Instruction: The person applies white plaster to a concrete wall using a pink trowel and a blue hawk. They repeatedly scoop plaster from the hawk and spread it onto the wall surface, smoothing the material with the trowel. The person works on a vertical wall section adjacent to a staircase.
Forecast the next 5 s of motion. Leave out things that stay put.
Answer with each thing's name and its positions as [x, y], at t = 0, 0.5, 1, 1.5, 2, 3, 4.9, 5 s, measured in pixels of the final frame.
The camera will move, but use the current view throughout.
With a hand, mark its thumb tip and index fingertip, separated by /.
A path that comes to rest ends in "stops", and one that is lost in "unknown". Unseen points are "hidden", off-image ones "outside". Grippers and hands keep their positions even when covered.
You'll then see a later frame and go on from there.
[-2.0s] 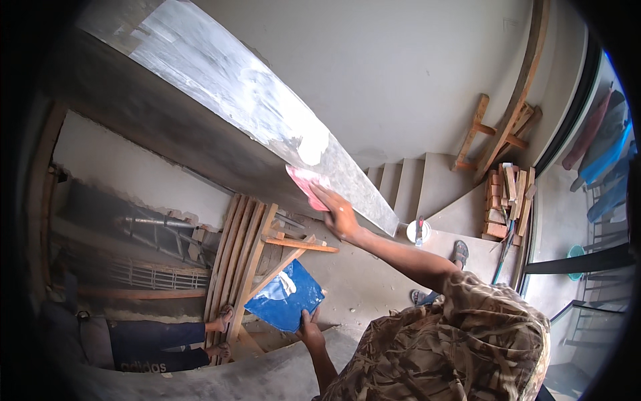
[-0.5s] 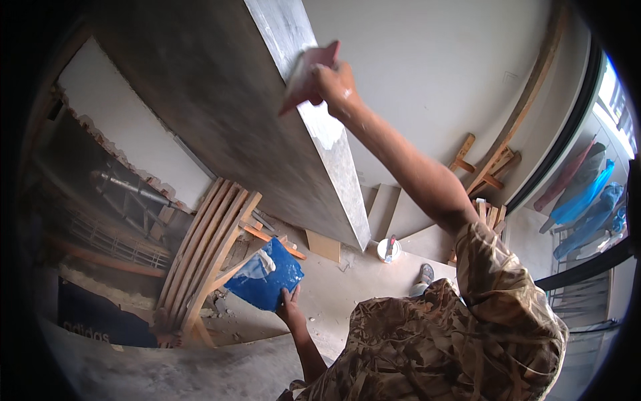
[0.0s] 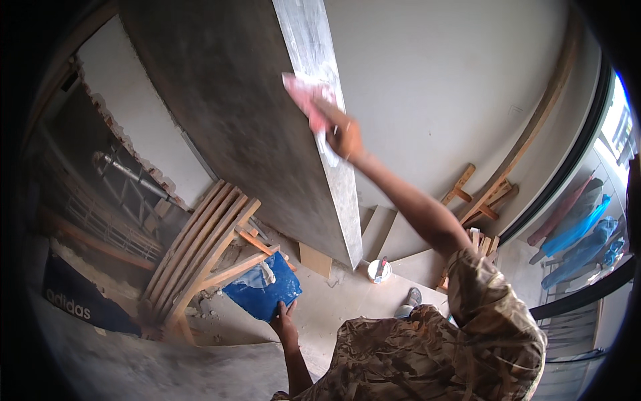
pink plastic trowel: [311, 100] outside [332, 145] [377, 269] [424, 252] [431, 258] [443, 287] [446, 284]
blue plaster hawk: [262, 288] [262, 289] [286, 333] [305, 348] [343, 298] [398, 283] [357, 296] [353, 298]
left hand: [281, 304]/[271, 298] [283, 304]/[270, 299] [307, 346]/[293, 346] [326, 359]/[308, 355] [363, 318]/[356, 308] [394, 309]/[400, 288] [350, 316]/[337, 309] [339, 321]/[327, 314]
right hand: [340, 122]/[327, 100] [335, 7]/outside [348, 154]/[336, 143] [384, 275]/[378, 267] [434, 250]/[431, 247] [441, 250]/[430, 246] [447, 286]/[446, 284] [452, 280]/[453, 281]

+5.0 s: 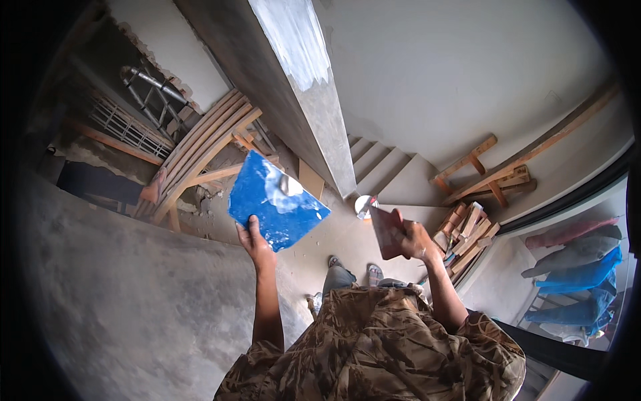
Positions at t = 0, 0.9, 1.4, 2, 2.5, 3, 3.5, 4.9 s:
pink plastic trowel: [388, 232] [386, 237] [352, 202] [370, 192] [370, 202] [355, 194] [349, 196] [355, 185]
blue plaster hawk: [275, 203] [283, 219] [309, 214] [343, 204] [306, 219] [302, 223] [306, 218] [309, 226]
left hand: [252, 218]/[248, 209] [274, 235]/[280, 231] [313, 233]/[312, 228] [330, 215]/[335, 206] [303, 225]/[306, 222] [301, 224]/[304, 225] [306, 221]/[309, 221] [308, 227]/[310, 226]
right hand: [394, 230]/[398, 233] [393, 237]/[393, 236] [361, 199]/[361, 200] [383, 193]/[382, 192] [375, 203]/[372, 207] [357, 195]/[358, 198] [350, 198]/[351, 199] [354, 187]/[355, 186]

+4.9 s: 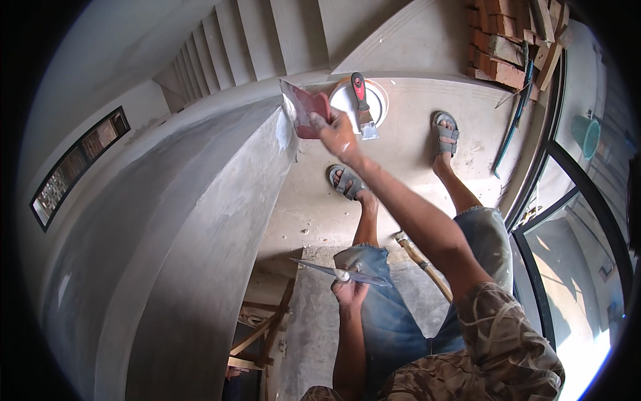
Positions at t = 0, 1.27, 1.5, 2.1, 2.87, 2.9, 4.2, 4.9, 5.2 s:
pink plastic trowel: [304, 109] [276, 192] [300, 152] [303, 124] [269, 149] [261, 165] [420, 279] [294, 208] [254, 285]
blue plaster hawk: [342, 273] [343, 295] [342, 296] [342, 294] [324, 313] [323, 313] [337, 304] [313, 305] [303, 314]
left hand: [344, 277]/[343, 268] [341, 299]/[345, 291] [342, 301]/[345, 294] [345, 299]/[348, 291] [326, 321]/[328, 308] [326, 321]/[327, 309] [356, 330]/[350, 317] [328, 317]/[317, 311] [314, 322]/[302, 316]
right hand: [308, 119]/[306, 111] [290, 202]/[285, 181] [311, 163]/[309, 146] [308, 122]/[307, 117] [279, 188]/[276, 164] [276, 204]/[273, 180] [439, 276]/[427, 266] [319, 223]/[306, 196] [283, 282]/[274, 259]

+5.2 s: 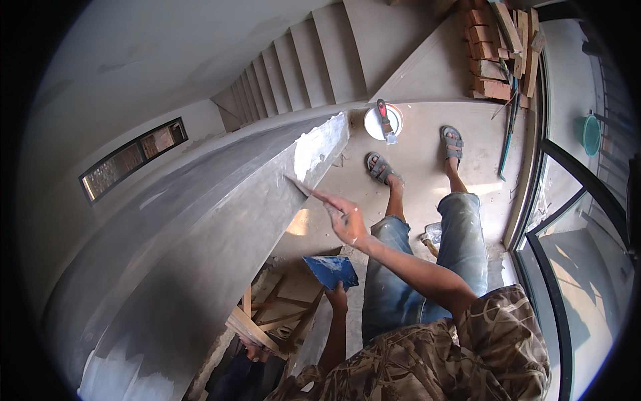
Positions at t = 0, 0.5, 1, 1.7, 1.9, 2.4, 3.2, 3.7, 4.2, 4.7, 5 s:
pink plastic trowel: [312, 193] [326, 145] [305, 156] [324, 146] [294, 182] [266, 196] [248, 241] [248, 261] [271, 209] [181, 352] [266, 271]
blue plaster hawk: [332, 272] [329, 267] [309, 254] [307, 260] [310, 255] [293, 254] [299, 247] [289, 250] [292, 249] [285, 232] [280, 246]
left hand: [339, 278]/[330, 274] [335, 279]/[328, 273] [314, 266]/[305, 260] [312, 272]/[304, 265] [314, 266]/[306, 258] [300, 265]/[292, 257] [305, 258]/[296, 248] [294, 262]/[285, 252] [298, 257]/[287, 247] [290, 244]/[280, 235] [286, 256]/[277, 246]
right hand: [330, 192]/[328, 179] [332, 143]/[329, 140] [325, 186]/[311, 168] [326, 146]/[327, 137] [300, 188]/[300, 174] [298, 224]/[275, 211] [263, 253]/[259, 220] [284, 274]/[254, 267] [273, 201]/[272, 184] [218, 368]/[191, 349] [300, 277]/[275, 268]

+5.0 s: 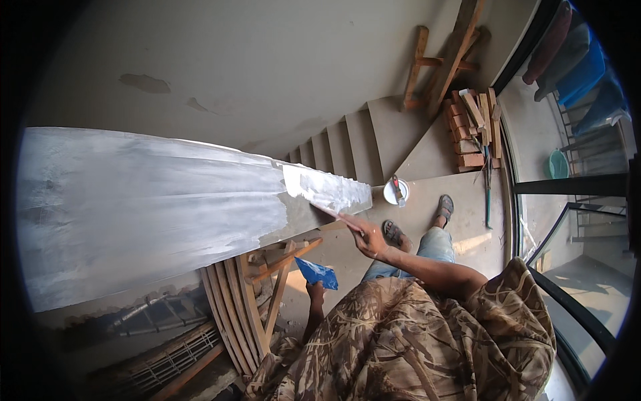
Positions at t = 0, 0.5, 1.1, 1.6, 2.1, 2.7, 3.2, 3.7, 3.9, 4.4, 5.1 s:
pink plastic trowel: [335, 215] [321, 176] [311, 170] [338, 186] [306, 98] [295, 191] [345, 183] [188, 162] [260, 16] [413, 144] [377, 174]
blue plaster hawk: [317, 274] [321, 281] [314, 262] hidden hidden [316, 273] [319, 268] [328, 255] [323, 244] [331, 279] [395, 326]
right hand: [353, 224]/[343, 209] [327, 169]/[325, 168] [330, 192]/[320, 173] [342, 177]/[342, 171] [331, 91]/[320, 78] [324, 211]/[308, 196] [349, 175]/[346, 172] [210, 129]/[213, 118] outside [427, 142]/[426, 135] [382, 168]/[380, 167]

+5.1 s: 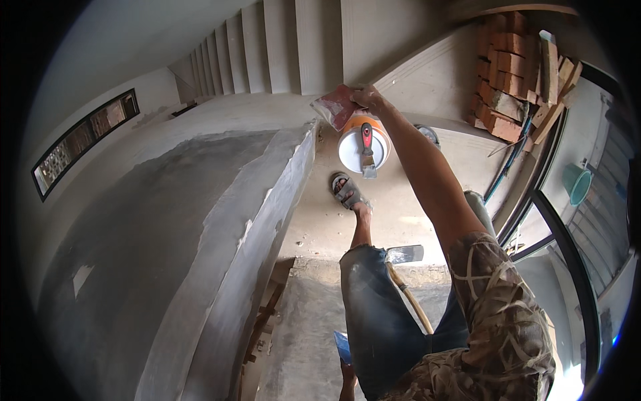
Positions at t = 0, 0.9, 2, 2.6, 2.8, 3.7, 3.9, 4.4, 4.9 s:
pink plastic trowel: [337, 106] [329, 120] [289, 166] [223, 283] [182, 341] hidden hidden outside [408, 271]
blue plaster hawk: [343, 347] hidden [350, 346] [318, 337] [302, 318] [261, 297] [251, 295] [247, 311] [294, 290]
left hand: [358, 356]/[345, 345] [375, 349]/[362, 339] [361, 359]/[348, 350] [326, 343]/[310, 336] [310, 325]/[295, 317] [261, 313]/[251, 303] [252, 311]/[243, 301] [249, 317]/[243, 309] [299, 306]/[292, 298]
right hand: [348, 97]/[344, 92] [339, 110]/[335, 106] [302, 152]/[294, 142] [233, 280]/[214, 244] [186, 355]/[165, 309] unknown

